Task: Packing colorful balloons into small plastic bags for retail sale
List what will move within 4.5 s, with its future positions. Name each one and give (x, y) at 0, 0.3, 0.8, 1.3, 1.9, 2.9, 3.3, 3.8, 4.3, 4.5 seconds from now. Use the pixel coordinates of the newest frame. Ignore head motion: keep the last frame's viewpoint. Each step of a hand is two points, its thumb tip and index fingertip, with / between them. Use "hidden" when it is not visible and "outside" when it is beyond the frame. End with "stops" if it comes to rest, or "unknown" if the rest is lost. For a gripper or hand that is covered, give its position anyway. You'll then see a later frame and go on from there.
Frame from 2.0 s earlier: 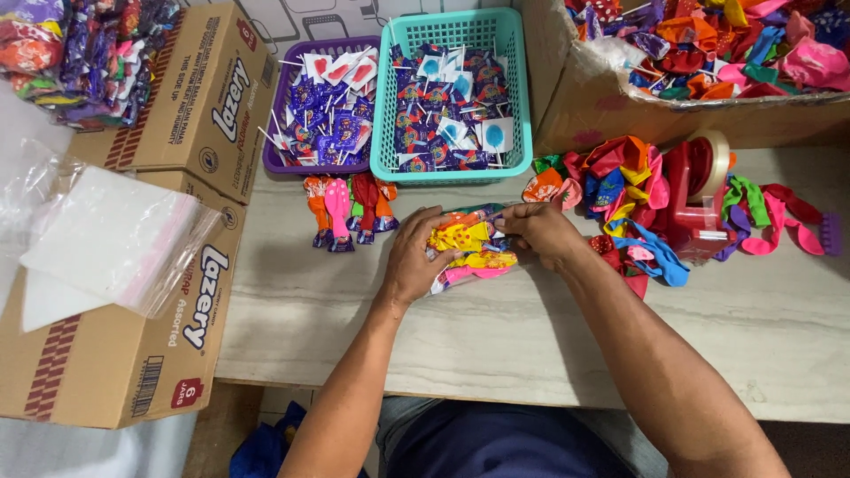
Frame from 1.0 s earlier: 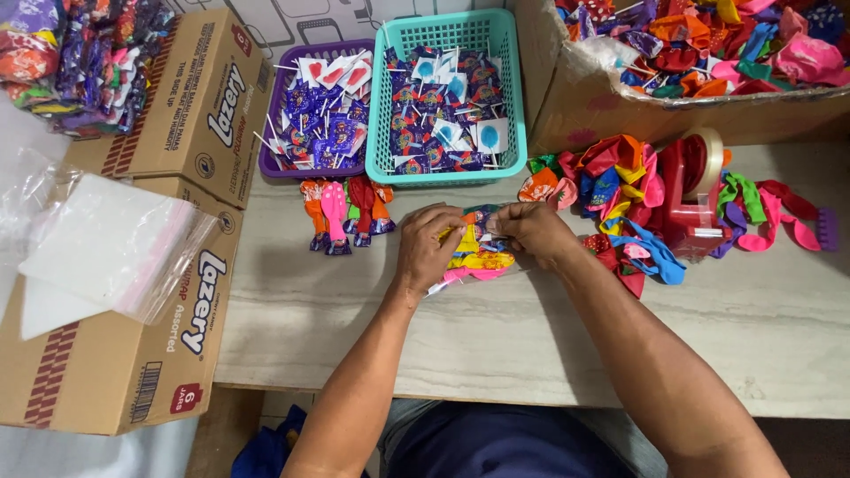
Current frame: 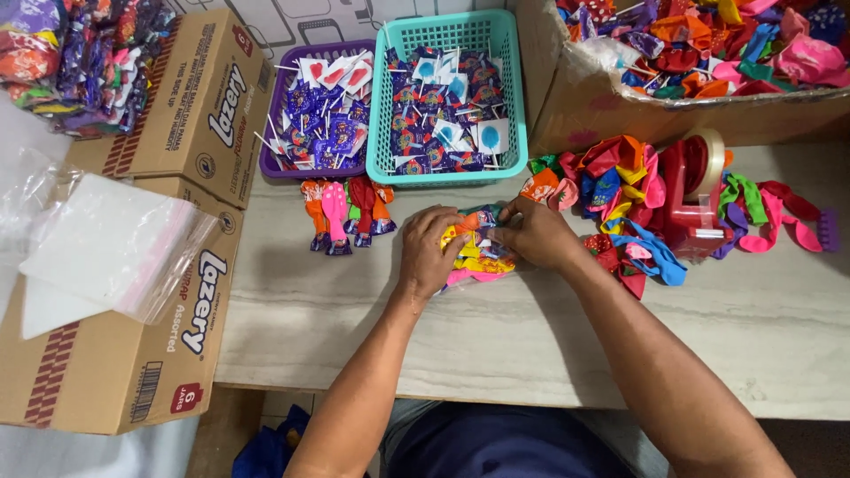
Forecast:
clear plastic bag of balloons: (471, 250) (472, 249) (473, 249) (475, 249) (475, 248) (467, 249) (451, 262) stops
pink polka-dot balloon: (335, 211) (335, 211) (335, 211) (335, 211) (335, 211) (335, 211) (330, 207) (335, 210) (386, 211) (424, 214)
left hand: (468, 237)/(461, 223) (466, 235)/(462, 220) (466, 235)/(461, 218) (467, 239)/(462, 220) (468, 241)/(465, 217) (469, 255)/(464, 215) (346, 226)/(337, 228) (340, 234)/(325, 221) (397, 215)/(392, 215) (435, 218)/(432, 221)
right hand: (497, 234)/(502, 220) (491, 235)/(495, 227) (483, 233)/(488, 232) (495, 236)/(499, 230) (498, 223)/(497, 222) (496, 224)/(499, 228) (506, 199)/(511, 219) (454, 222)/(454, 230) (426, 234)/(425, 229) (441, 236)/(443, 225)

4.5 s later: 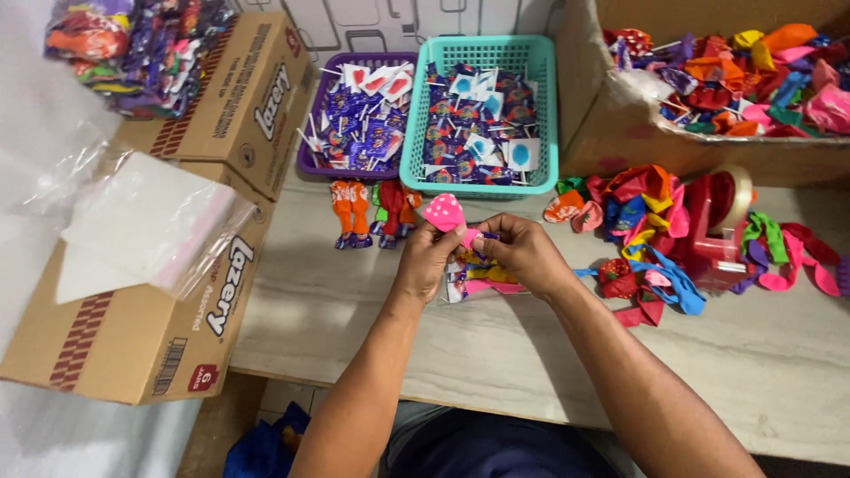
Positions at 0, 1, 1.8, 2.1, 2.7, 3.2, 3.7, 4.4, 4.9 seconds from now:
clear plastic bag of balloons: (483, 272) (504, 266) (506, 261) (504, 263) (501, 263) stops
pink polka-dot balloon: (453, 220) (549, 223) (544, 247) (537, 250) (522, 254) (520, 261) (499, 269) (491, 277) (487, 278)
left hand: (464, 226)/(460, 229) (498, 252)/(505, 241) (510, 246)/(517, 227) (508, 242)/(511, 238) (508, 235)/(509, 233) stops
right hand: (471, 242)/(473, 233) (592, 204)/(596, 214) (580, 233)/(583, 246) (571, 233)/(574, 247) (553, 242)/(557, 250) (547, 246)/(553, 255) (529, 257)/(535, 250) (522, 266)/(522, 261) (526, 263)/(527, 271)

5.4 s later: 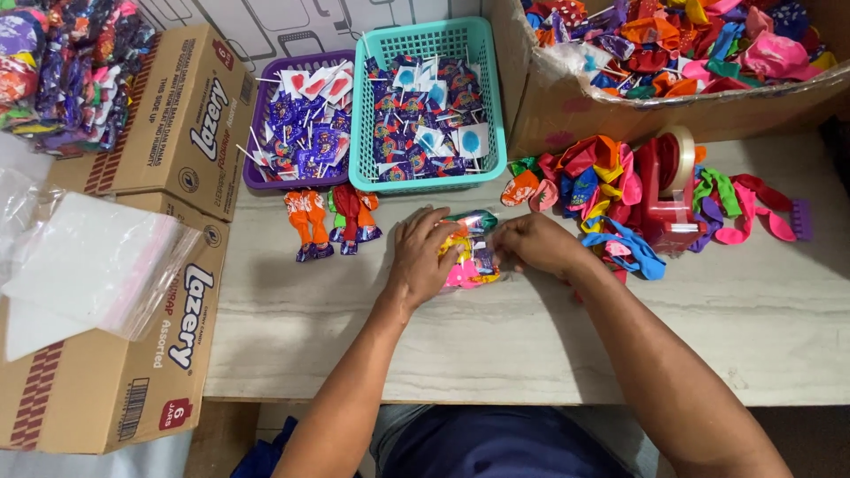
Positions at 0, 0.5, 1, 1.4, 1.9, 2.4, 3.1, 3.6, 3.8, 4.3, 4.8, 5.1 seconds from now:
orange balloon with white print: (299, 222) (299, 222) (299, 222) (299, 222) (295, 222) (299, 213) (424, 215) (437, 218) (441, 221) (456, 217) (489, 219) (531, 206)
left hand: (458, 246)/(459, 230) (470, 265)/(463, 226) (469, 267)/(462, 226) (419, 242)/(416, 223) (299, 240)/(287, 238) (317, 225)/(308, 224) (422, 212)/(420, 211) (404, 213)/(403, 203) (410, 219)/(413, 211) (445, 225)/(430, 204) (468, 236)/(466, 228) (469, 230)/(474, 222)
right hand: (498, 238)/(488, 249) (484, 246)/(487, 235) (486, 241)/(488, 230) (492, 219)/(492, 214) (454, 231)/(454, 234) (425, 243)/(424, 239) (451, 234)/(450, 221) (477, 226)/(474, 213) (481, 223)/(478, 212) (494, 211)/(492, 195) (519, 200)/(516, 189) (566, 184)/(559, 176)

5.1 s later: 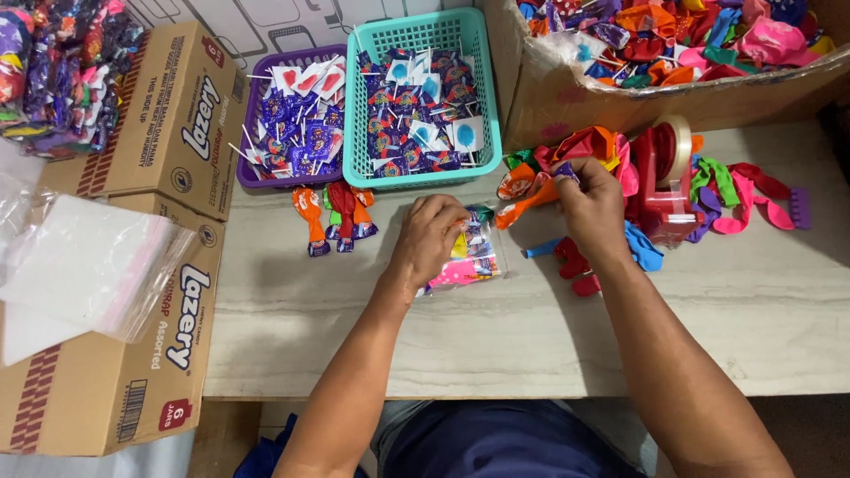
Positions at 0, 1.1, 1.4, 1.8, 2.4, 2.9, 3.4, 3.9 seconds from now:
orange balloon with white print: (526, 200) (521, 219) (502, 227) (481, 232) (458, 253) stops
left hand: (464, 226)/(469, 218) (470, 218)/(482, 229) (472, 219)/(484, 222) (475, 216)/(481, 213) (475, 214)/(479, 210) (476, 214)/(482, 211) (473, 213)/(480, 210) (458, 223)/(466, 202)
right hand: (560, 178)/(553, 170) (553, 190)/(546, 191) (529, 203)/(524, 204) (505, 216)/(506, 211) (479, 250)/(480, 238) (476, 250)/(476, 241) (475, 256)/(475, 246) (476, 249)/(481, 240)

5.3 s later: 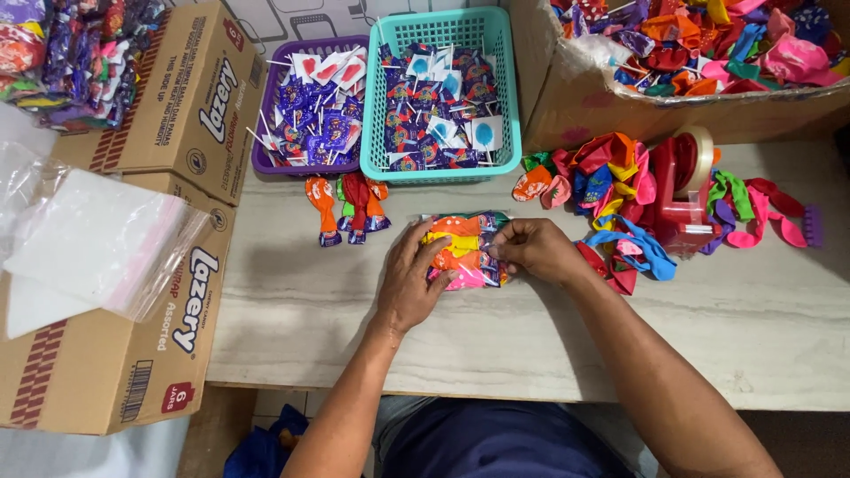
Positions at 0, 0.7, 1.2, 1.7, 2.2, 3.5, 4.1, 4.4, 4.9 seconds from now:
orange balloon with white print: (323, 206) (323, 206) (323, 206) (322, 209) (355, 185) (467, 181) (454, 197) (479, 201) (504, 200)
left hand: (456, 268)/(452, 236) (469, 255)/(466, 223) (462, 249)/(460, 221) (331, 234)/(314, 221) (367, 216)/(353, 209) (468, 218)/(468, 213) (454, 193)/(448, 191) (445, 201)/(453, 192) (469, 206)/(471, 190)
right hand: (495, 257)/(496, 250) (509, 232)/(506, 236) (508, 227)/(505, 227) (497, 205)/(496, 212) (491, 203)/(490, 202) (488, 209)/(488, 208) (492, 223)/(489, 212) (515, 210)/(510, 199) (544, 205)/(538, 195)

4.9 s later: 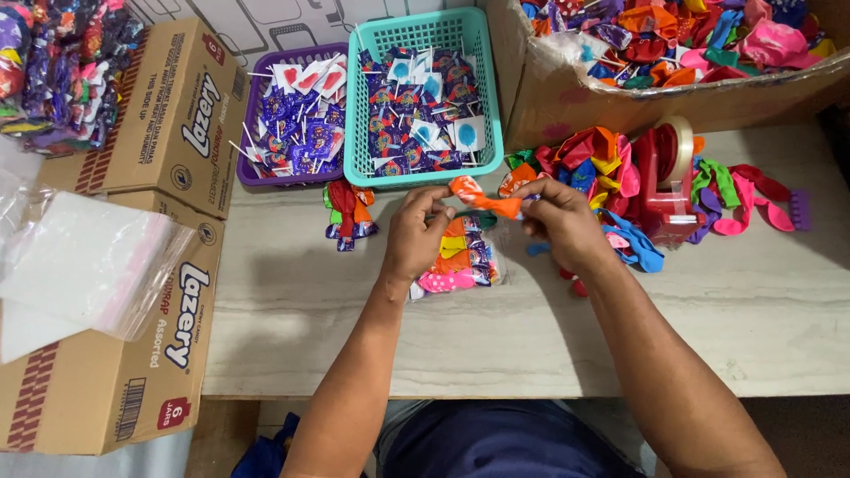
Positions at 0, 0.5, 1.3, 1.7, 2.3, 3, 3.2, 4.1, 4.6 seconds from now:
orange balloon with white print: (486, 200) (536, 222) (485, 228) (483, 235) (480, 230) (461, 232) (456, 231) stops
left hand: (450, 208)/(451, 193) (447, 245)/(443, 218) (459, 246)/(461, 219) (463, 239)/(467, 225) (460, 226)/(464, 225) (463, 222)/(464, 223) (464, 223)/(465, 223) (447, 240)/(451, 217) (446, 243)/(456, 218)
right hand: (525, 204)/(518, 194) (572, 204)/(557, 198) (521, 214)/(512, 215) (511, 225)/(505, 228) (509, 223)/(503, 222) (476, 233)/(480, 228) (473, 239)/(476, 236) (473, 229)/(475, 237) (472, 228)/(480, 219)

